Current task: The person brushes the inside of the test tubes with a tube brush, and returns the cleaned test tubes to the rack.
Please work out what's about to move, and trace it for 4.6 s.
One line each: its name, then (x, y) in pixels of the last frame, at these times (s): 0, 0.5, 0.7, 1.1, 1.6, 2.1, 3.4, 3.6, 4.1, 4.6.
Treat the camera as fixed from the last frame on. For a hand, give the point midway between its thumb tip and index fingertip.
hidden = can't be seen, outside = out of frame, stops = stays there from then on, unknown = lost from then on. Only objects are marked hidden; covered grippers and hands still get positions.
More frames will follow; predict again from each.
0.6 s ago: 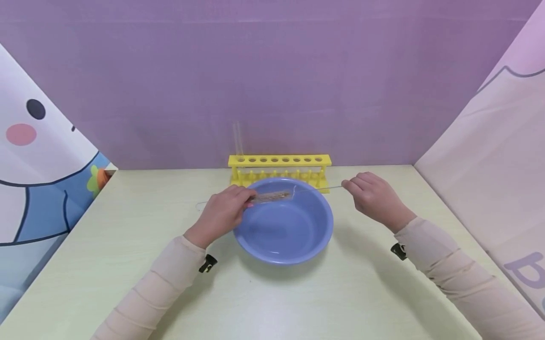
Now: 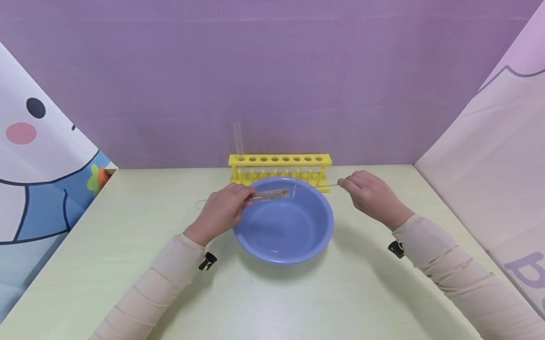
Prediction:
clear glass test tube: (240, 199) (241, 199) (241, 199) (241, 199) (240, 197) (238, 198) (231, 201) (231, 201) (228, 201) (226, 202)
wire tube brush with brown bristles: (294, 191) (294, 191) (294, 191) (295, 191) (298, 188) (303, 188) (312, 189) (314, 189) stops
left hand: (252, 200) (253, 200) (253, 200) (253, 200) (253, 197) (250, 199) (241, 203) stops
right hand: (344, 184) (345, 184) (346, 184) (347, 182) (351, 179) (355, 179) (365, 180) (367, 180) stops

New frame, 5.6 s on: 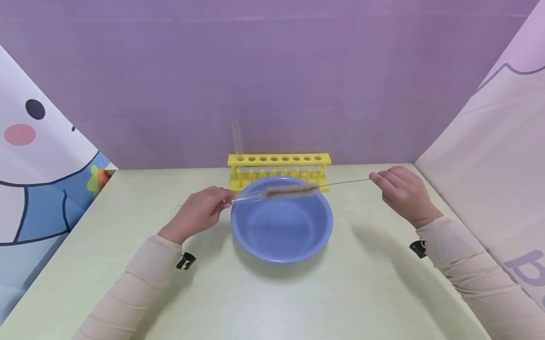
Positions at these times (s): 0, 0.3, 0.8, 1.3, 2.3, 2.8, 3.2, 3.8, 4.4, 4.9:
clear glass test tube: (221, 202) (219, 202) (222, 202) (225, 203) (227, 202) (230, 203) (231, 203) (234, 204) stops
wire tube brush with brown bristles: (324, 186) (327, 185) (325, 187) (322, 187) (313, 192) (307, 193) (303, 191) (298, 192) (293, 192) (289, 193)
left hand: (229, 202) (227, 202) (231, 202) (233, 203) (237, 204) (238, 205) (239, 203) (242, 204) (245, 203) (247, 204)
right hand: (380, 177) (382, 177) (381, 178) (378, 178) (366, 183) (359, 185) (356, 185) (351, 188) (347, 190) (339, 192)

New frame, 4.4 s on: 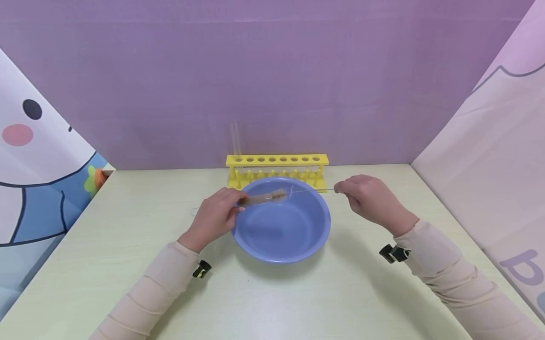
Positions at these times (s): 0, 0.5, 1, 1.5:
right hand: (344, 190) (337, 192) (332, 196) unknown

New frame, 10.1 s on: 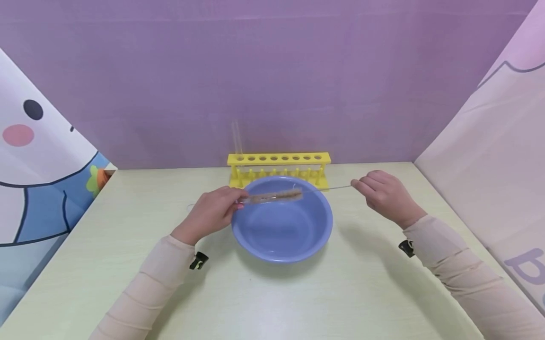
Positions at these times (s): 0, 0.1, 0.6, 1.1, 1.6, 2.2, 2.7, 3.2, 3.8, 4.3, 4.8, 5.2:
clear glass test tube: (231, 202) (230, 202) (228, 203) (226, 202) (226, 203) (225, 203) (222, 203) (221, 201) (217, 196) (218, 181) (220, 163) (234, 144)
wire tube brush with brown bristles: (307, 192) (308, 192) (312, 191) (313, 191) (315, 191) (319, 190) (324, 189) (329, 190) (324, 197) (320, 203) (311, 206) (307, 207)
left hand: (243, 203) (243, 203) (240, 203) (239, 203) (239, 204) (237, 204) (233, 203) (229, 202) (228, 193) (228, 180) (228, 158) (236, 139)
right hand: (359, 184) (360, 184) (364, 184) (366, 183) (368, 183) (374, 182) (380, 182) (385, 183) (377, 187) (362, 195) (353, 201) (350, 203)

